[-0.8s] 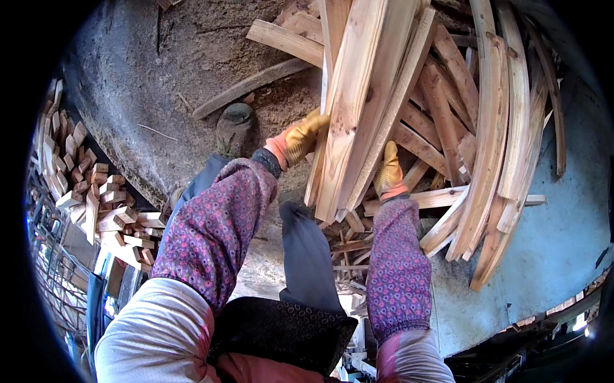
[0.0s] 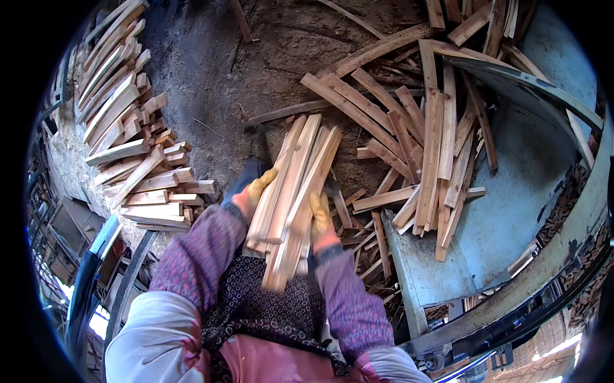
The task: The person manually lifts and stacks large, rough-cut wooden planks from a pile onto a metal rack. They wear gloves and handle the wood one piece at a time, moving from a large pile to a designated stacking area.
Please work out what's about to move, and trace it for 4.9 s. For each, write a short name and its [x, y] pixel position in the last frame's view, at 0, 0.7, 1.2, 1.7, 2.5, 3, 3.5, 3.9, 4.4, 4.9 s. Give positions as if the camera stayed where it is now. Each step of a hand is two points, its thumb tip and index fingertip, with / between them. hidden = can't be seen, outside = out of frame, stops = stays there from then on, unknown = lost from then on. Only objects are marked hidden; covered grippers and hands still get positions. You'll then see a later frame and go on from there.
bundle of pale wooden planks: [293, 191] [112, 130] [108, 99] stops
bundle of long wooden planks: [439, 148] [439, 148] [439, 148] [439, 148] [439, 148] [439, 148] [445, 164] [393, 176] [297, 186] [196, 187]
flat tan plank: [340, 206] [340, 206] [340, 206] [325, 166] [375, 129] stops
flat pale plank: hidden hidden hidden hidden [443, 141] [385, 132] stops
left hand: [272, 178]/[287, 186] [65, 165]/[83, 137] [207, 108]/[218, 86] [292, 209]/[293, 198] [341, 200]/[340, 196] [417, 187]/[408, 180] [429, 183]/[427, 190] [359, 180]/[361, 175] [285, 165]/[290, 161] [199, 205]/[207, 169]
right hand: [313, 202]/[307, 192] [57, 160]/[76, 120] [273, 134]/[288, 133] [325, 175]/[345, 169] [425, 181]/[444, 169] [454, 147]/[472, 152] [439, 180]/[455, 179] [368, 194]/[370, 182] [298, 194]/[292, 186] [219, 225]/[239, 187]

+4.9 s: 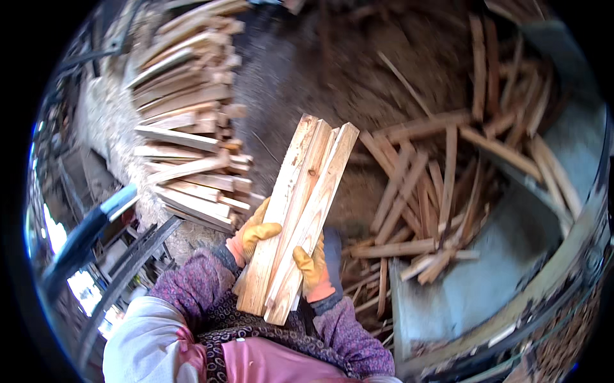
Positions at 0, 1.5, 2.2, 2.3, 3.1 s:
short pale plank: [418, 266] [418, 266] [392, 188] stops
knotty brown plank: [437, 265] [437, 256] [417, 210] stops
long narrow wooden slat: [547, 177] [547, 177] [547, 177] [547, 177] [449, 221]
left hand: [274, 225]/[280, 196] [407, 245]/[407, 228] [378, 174]/[376, 171] [376, 173]/[373, 171] [436, 221]/[439, 225]
right hand: [297, 246]/[308, 219] [440, 249]/[446, 251] [405, 247]/[422, 247] [411, 242]/[431, 242] [443, 225]/[451, 224]

